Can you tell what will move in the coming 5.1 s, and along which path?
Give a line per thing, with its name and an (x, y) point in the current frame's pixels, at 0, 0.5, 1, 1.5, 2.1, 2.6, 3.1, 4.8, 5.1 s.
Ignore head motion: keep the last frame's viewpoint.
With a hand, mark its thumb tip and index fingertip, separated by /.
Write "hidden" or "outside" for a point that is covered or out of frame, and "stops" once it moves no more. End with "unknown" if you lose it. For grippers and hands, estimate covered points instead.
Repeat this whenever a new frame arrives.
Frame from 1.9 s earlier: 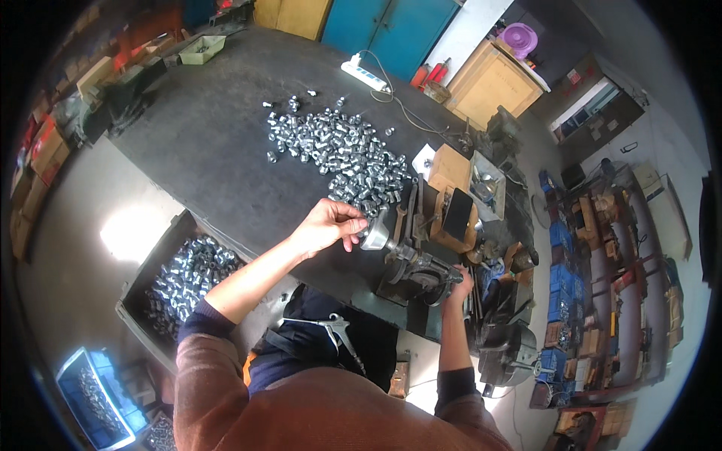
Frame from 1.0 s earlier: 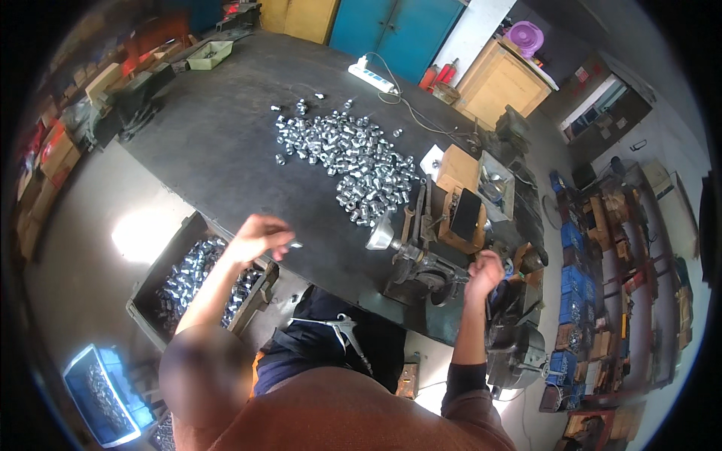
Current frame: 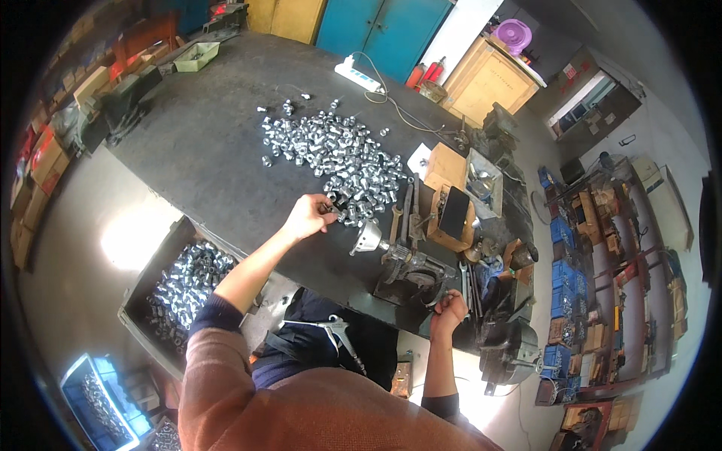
small silver metal fitting: (334, 211) (357, 227) (354, 230) (359, 230) (356, 228) (346, 229) (347, 224) hidden hidden
left hand: (333, 221)/(335, 207) (355, 231)/(358, 223) (352, 237)/(359, 227) (356, 234)/(362, 225) (360, 223)/(359, 223) (353, 216)/(353, 224) (345, 209)/(345, 216) (358, 228)/(361, 226) (361, 232)/(365, 228)
right hand: (453, 294)/(449, 291) (456, 297)/(452, 295) (491, 272)/(485, 269) (454, 282)/(448, 279) (477, 255)/(474, 251) (480, 289)/(476, 285) (472, 255)/(465, 254) (457, 298)/(453, 296) (476, 302)/(471, 301)

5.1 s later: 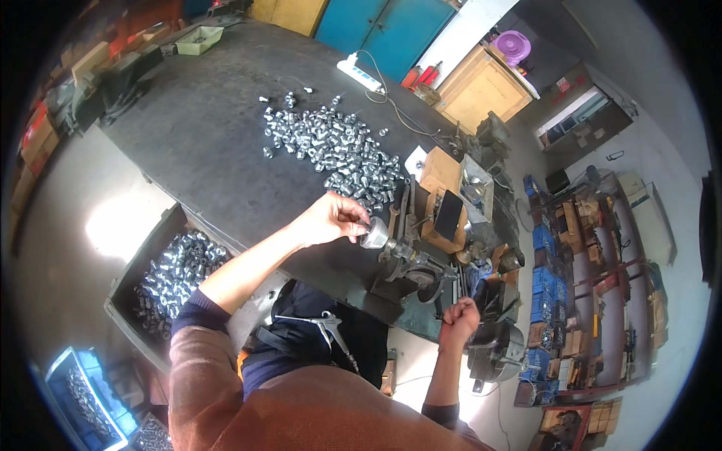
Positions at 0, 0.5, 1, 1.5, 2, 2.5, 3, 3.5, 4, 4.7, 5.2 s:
small silver metal fitting: (364, 227) (364, 226) (363, 227) (363, 226) (363, 227) (358, 228) (346, 225) (180, 248) hidden hidden hidden
small silver metal fitting: hidden hidden hidden hidden hidden hidden hidden hidden (342, 207) (357, 226) (364, 227)
left hand: (365, 230)/(369, 226) (366, 223)/(367, 224) (367, 220)/(364, 228) (370, 223)/(366, 224) (368, 223)/(364, 224) (361, 220)/(358, 222) (342, 215)/(336, 215) (198, 262)/(191, 249) (341, 215)/(341, 206) (354, 219)/(356, 215) (364, 225)/(367, 225)
right hand: (468, 302)/(463, 301) (463, 259)/(458, 256) (444, 283)/(441, 283) (460, 302)/(456, 302) (448, 284)/(445, 283) (481, 273)/(478, 269) (452, 278)/(445, 279) (480, 296)/(476, 293) (444, 295)/(443, 292) (447, 297)/(444, 294) (456, 304)/(452, 302)

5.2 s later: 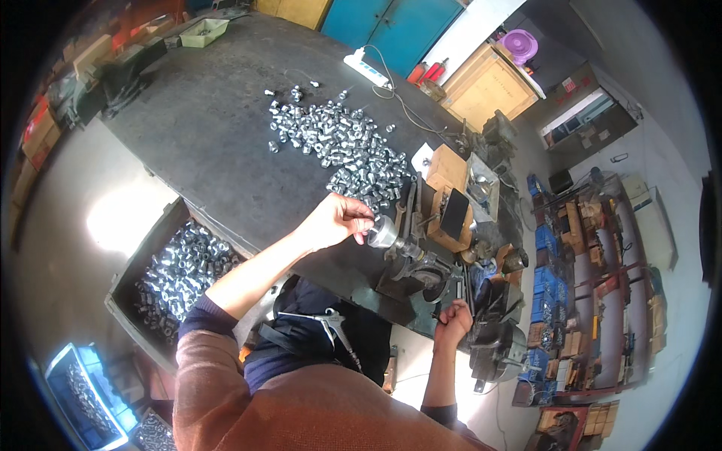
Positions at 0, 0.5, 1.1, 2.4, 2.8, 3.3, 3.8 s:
small silver metal fitting: (371, 225) (374, 226) (374, 226) (185, 271) hidden hidden hidden
left hand: (372, 223)/(374, 223) (374, 226)/(380, 221) (375, 224)/(379, 222) (188, 277)/(184, 272) (198, 263)/(198, 255) (216, 259)/(215, 247) (336, 222)/(341, 212)
right hand: (460, 304)/(457, 302) (472, 258)/(466, 255) (466, 259)/(462, 257) (451, 318)/(451, 310) (431, 416)/(446, 402) (481, 442)/(517, 421) (430, 354)/(426, 346)

